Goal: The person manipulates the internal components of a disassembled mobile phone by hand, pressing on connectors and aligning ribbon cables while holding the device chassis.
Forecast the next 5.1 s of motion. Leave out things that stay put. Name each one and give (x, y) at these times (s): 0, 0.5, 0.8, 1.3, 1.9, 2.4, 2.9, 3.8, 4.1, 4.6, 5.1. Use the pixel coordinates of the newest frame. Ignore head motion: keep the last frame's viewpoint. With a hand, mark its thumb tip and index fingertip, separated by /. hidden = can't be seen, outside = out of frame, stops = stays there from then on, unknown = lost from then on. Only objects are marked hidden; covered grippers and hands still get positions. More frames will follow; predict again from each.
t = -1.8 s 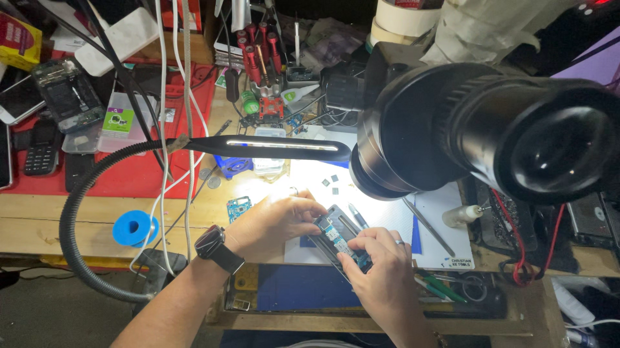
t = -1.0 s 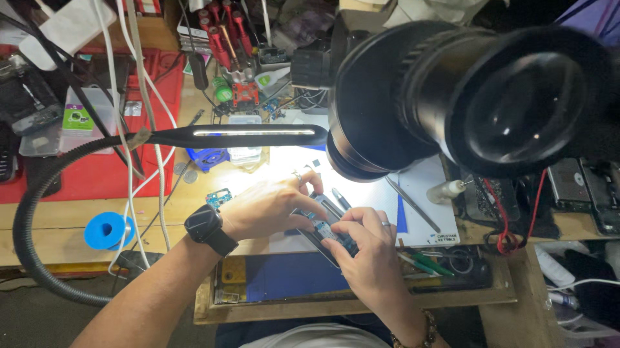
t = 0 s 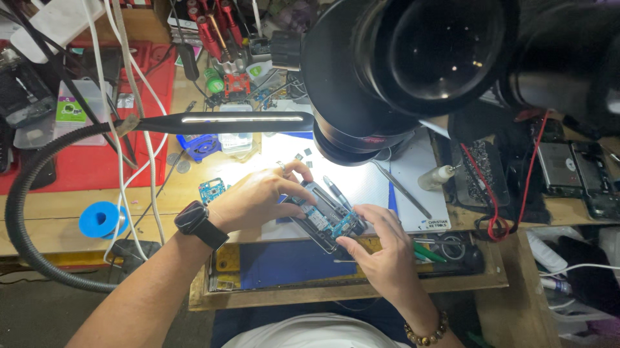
right hand: (339, 241)/(355, 208) (341, 236)/(355, 207) (357, 241)/(356, 204) (356, 234)/(359, 207) (333, 260)/(347, 253) (332, 261)/(346, 256) (348, 252)/(351, 247) (350, 245)/(354, 240) (350, 245)/(353, 241) (350, 245)/(359, 234) (345, 242)/(343, 245)

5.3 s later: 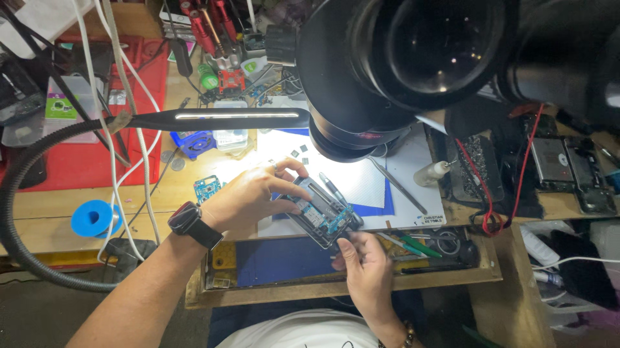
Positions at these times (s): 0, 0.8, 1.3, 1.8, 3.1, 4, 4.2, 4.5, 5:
blue phone motherboard with silver shields: (323, 218) (323, 220) (322, 208) (322, 205) (322, 203) (317, 203) (318, 200) (318, 204) (320, 206)
left hand: (295, 215)/(309, 204) (296, 214)/(311, 203) (295, 208)/(309, 196) (297, 204)/(308, 192) (297, 206)/(307, 195) stops
right hand: (342, 240)/(340, 243) (342, 238)/(340, 240) (350, 233)/(338, 244) (345, 236)/(340, 242) (361, 228)/(366, 221) (354, 228)/(360, 214) (354, 232)/(361, 214) (359, 236)/(364, 212) (359, 242)/(365, 215)

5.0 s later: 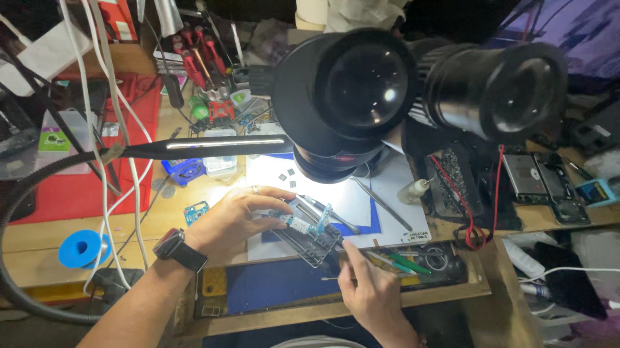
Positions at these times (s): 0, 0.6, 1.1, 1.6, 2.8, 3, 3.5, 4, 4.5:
left hand: (282, 226)/(292, 214) (284, 228)/(293, 214) (282, 228)/(291, 215) (283, 230)/(292, 218) (280, 236)/(290, 225) (282, 234)/(291, 223) stops
right hand: (348, 258)/(351, 232) (337, 274)/(339, 245) (323, 274)/(331, 260) (319, 277)/(332, 265) (308, 271)/(330, 231) (308, 264)/(329, 227) (317, 255)/(333, 226) (318, 257)/(334, 227) (337, 273)/(346, 259)

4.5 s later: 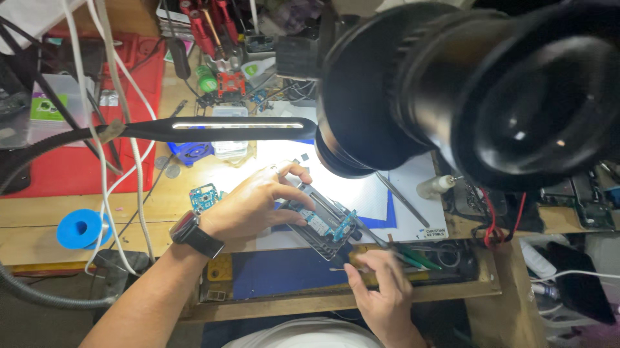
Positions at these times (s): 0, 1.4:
right hand: (351, 265)/(363, 253) (353, 249)/(361, 238)

